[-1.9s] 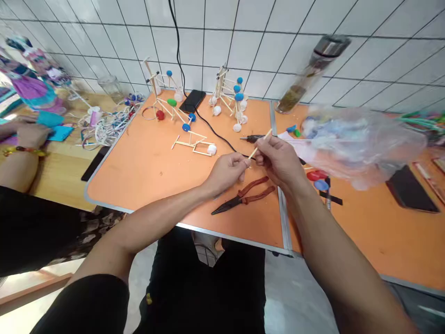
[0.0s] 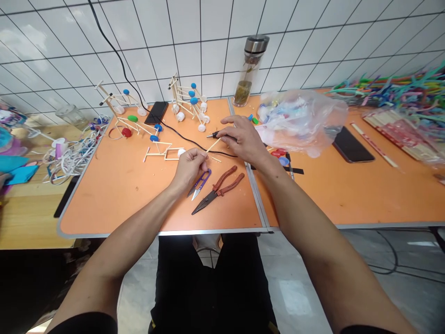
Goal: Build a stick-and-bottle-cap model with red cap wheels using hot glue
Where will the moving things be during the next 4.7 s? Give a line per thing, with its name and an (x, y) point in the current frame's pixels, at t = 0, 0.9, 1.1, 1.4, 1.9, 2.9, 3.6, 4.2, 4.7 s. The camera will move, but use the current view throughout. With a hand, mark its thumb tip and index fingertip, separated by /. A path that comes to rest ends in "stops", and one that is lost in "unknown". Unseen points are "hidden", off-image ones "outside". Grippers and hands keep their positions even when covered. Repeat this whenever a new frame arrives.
wooden stick: (214, 144) (201, 147) (201, 152) (210, 127) (209, 126) (207, 127) stops
left hand: (209, 154)/(207, 160) (196, 132)/(198, 147) (204, 139)/(203, 151) (214, 132)/(214, 140) (204, 136)/(207, 135) (201, 136)/(202, 134) stops
right hand: (221, 136)/(216, 138) (208, 154)/(208, 155) (209, 151)/(208, 151) (209, 126)/(214, 121) (208, 121)/(214, 115) (211, 123)/(209, 121) stops

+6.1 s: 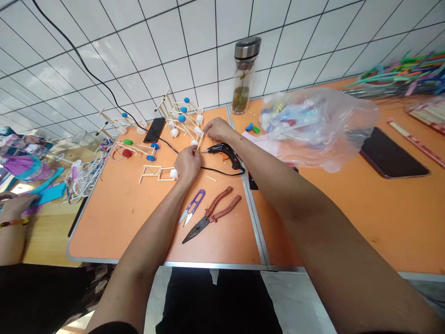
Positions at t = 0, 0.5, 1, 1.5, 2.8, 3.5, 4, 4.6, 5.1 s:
wooden stick: (201, 141) (201, 141) (201, 141) (201, 141) (192, 160) (187, 168) (188, 170) (189, 157) (187, 155)
red-handled pliers: (208, 217) (208, 217) (208, 217) (208, 217) (208, 217) (208, 217) (208, 217) (209, 216) (218, 218)
left hand: (195, 151)/(198, 148) (195, 152)/(199, 148) (195, 151)/(199, 148) (195, 152)/(198, 147) (184, 166)/(192, 164) (186, 170)/(188, 172) (186, 173)/(188, 173) (180, 166)/(180, 167) (179, 166)/(178, 167)
right hand: (209, 136)/(203, 133) (210, 137)/(202, 133) (209, 137)/(203, 133) (209, 137)/(203, 133) (199, 157)/(193, 153) (193, 166)/(188, 170) (195, 167)/(189, 171) (218, 217)/(210, 206) (232, 218)/(234, 220)

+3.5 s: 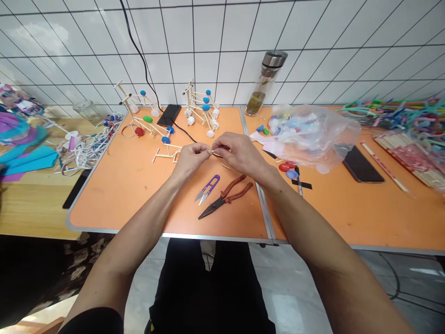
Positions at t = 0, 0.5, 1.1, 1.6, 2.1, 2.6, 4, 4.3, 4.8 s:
wooden stick: (212, 150) (211, 153) (215, 141) (213, 138) (208, 138) (201, 128) (214, 136) (215, 137) (216, 141)
red-handled pliers: (224, 199) (224, 199) (225, 198) (232, 200) (242, 163) (229, 154) (216, 152) (216, 152) (218, 155)
left hand: (212, 152)/(211, 155) (211, 155)/(211, 156) (204, 149)/(204, 149) (202, 148)/(202, 149) (205, 144)/(200, 147) (198, 138)/(194, 141) (206, 151)/(204, 150) (208, 151)/(204, 152) (207, 153)/(204, 155)
right hand: (217, 150)/(212, 153) (218, 151)/(211, 154) (233, 198)/(225, 189) (245, 201)/(247, 202) (253, 184)/(238, 176) (224, 165)/(221, 167) (219, 162)/(215, 152) (219, 163)/(215, 152) (221, 164)/(218, 159)

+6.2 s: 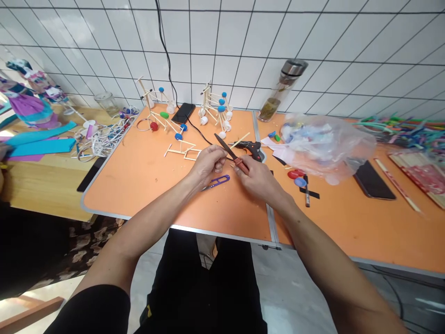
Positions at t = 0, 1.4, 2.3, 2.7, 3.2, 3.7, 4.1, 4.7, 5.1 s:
wooden stick: (236, 143) (227, 150) (224, 150) (221, 145) (220, 140) (216, 137) (221, 142) stops
red-handled pliers: (236, 160) (227, 161) (226, 166) (227, 164) (231, 164) (238, 170) (239, 172) (241, 171) (245, 183)
left hand: (228, 154)/(222, 156) (228, 151)/(226, 154) (225, 154)/(222, 157) (223, 149)/(221, 152) (222, 146)/(222, 149) (217, 144)/(216, 148) (221, 150)/(222, 151) (222, 155)/(225, 158) (222, 155)/(224, 156)
right hand: (235, 167)/(235, 169) (229, 171)/(226, 171) (227, 171)/(230, 177) (230, 169)/(229, 174) (236, 172)/(229, 169) (247, 175)/(237, 177) (243, 178)/(241, 178) (237, 176)/(246, 173) (225, 182)/(224, 180)

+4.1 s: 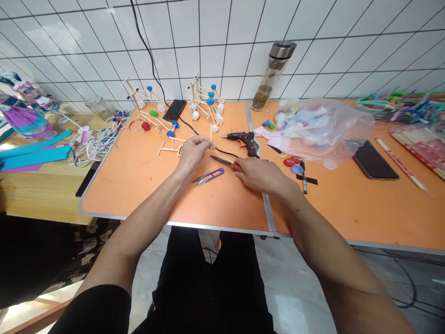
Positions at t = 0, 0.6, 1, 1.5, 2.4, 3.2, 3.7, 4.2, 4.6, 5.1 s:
wooden stick: (211, 135) (215, 139) (214, 138) (214, 138) (219, 139) (241, 132) (236, 134) (235, 133) (231, 134) (225, 135)
red-handled pliers: (233, 165) (235, 164) (239, 175) stops
left hand: (211, 144)/(212, 145) (213, 149)/(217, 151) (213, 149)/(215, 150) (212, 148)/(214, 149) (216, 148)/(216, 151) (183, 119)/(186, 114) (160, 135)/(155, 139) (213, 126)/(210, 127) (225, 135)/(222, 144) (221, 131)/(215, 140)
right hand: (237, 171)/(236, 170) (232, 169)/(241, 165) (219, 176)/(218, 174) (222, 180)/(227, 183) (236, 156)/(235, 157) (239, 127)/(239, 134) (235, 133)/(237, 139) (231, 126)/(235, 134) (227, 127)/(235, 134) (226, 128)/(233, 138)

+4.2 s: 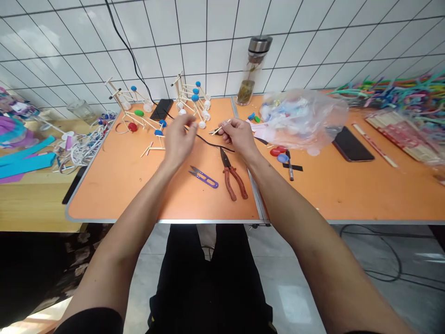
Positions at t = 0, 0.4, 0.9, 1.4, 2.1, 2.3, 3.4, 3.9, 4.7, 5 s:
wooden stick: (220, 128) (216, 129) (211, 130) (210, 131) (209, 130) (210, 130) (208, 122) (205, 133) (213, 133) (214, 134)
left hand: (198, 122)/(196, 123) (211, 130)/(209, 140) (207, 127)/(202, 136) (204, 124)/(201, 135) (201, 124)/(200, 134) (199, 124)/(199, 134) (201, 121)/(201, 127) (202, 123)/(201, 131) (213, 136)/(210, 142) (213, 138)/(211, 145)
right hand: (217, 121)/(221, 128) (212, 122)/(220, 128) (212, 124)/(218, 132) (213, 123)/(221, 133) (212, 123)/(218, 135) (215, 116)/(217, 134) (212, 131)/(213, 134) (203, 132)/(211, 141) (214, 122)/(221, 133) (215, 122)/(223, 137)

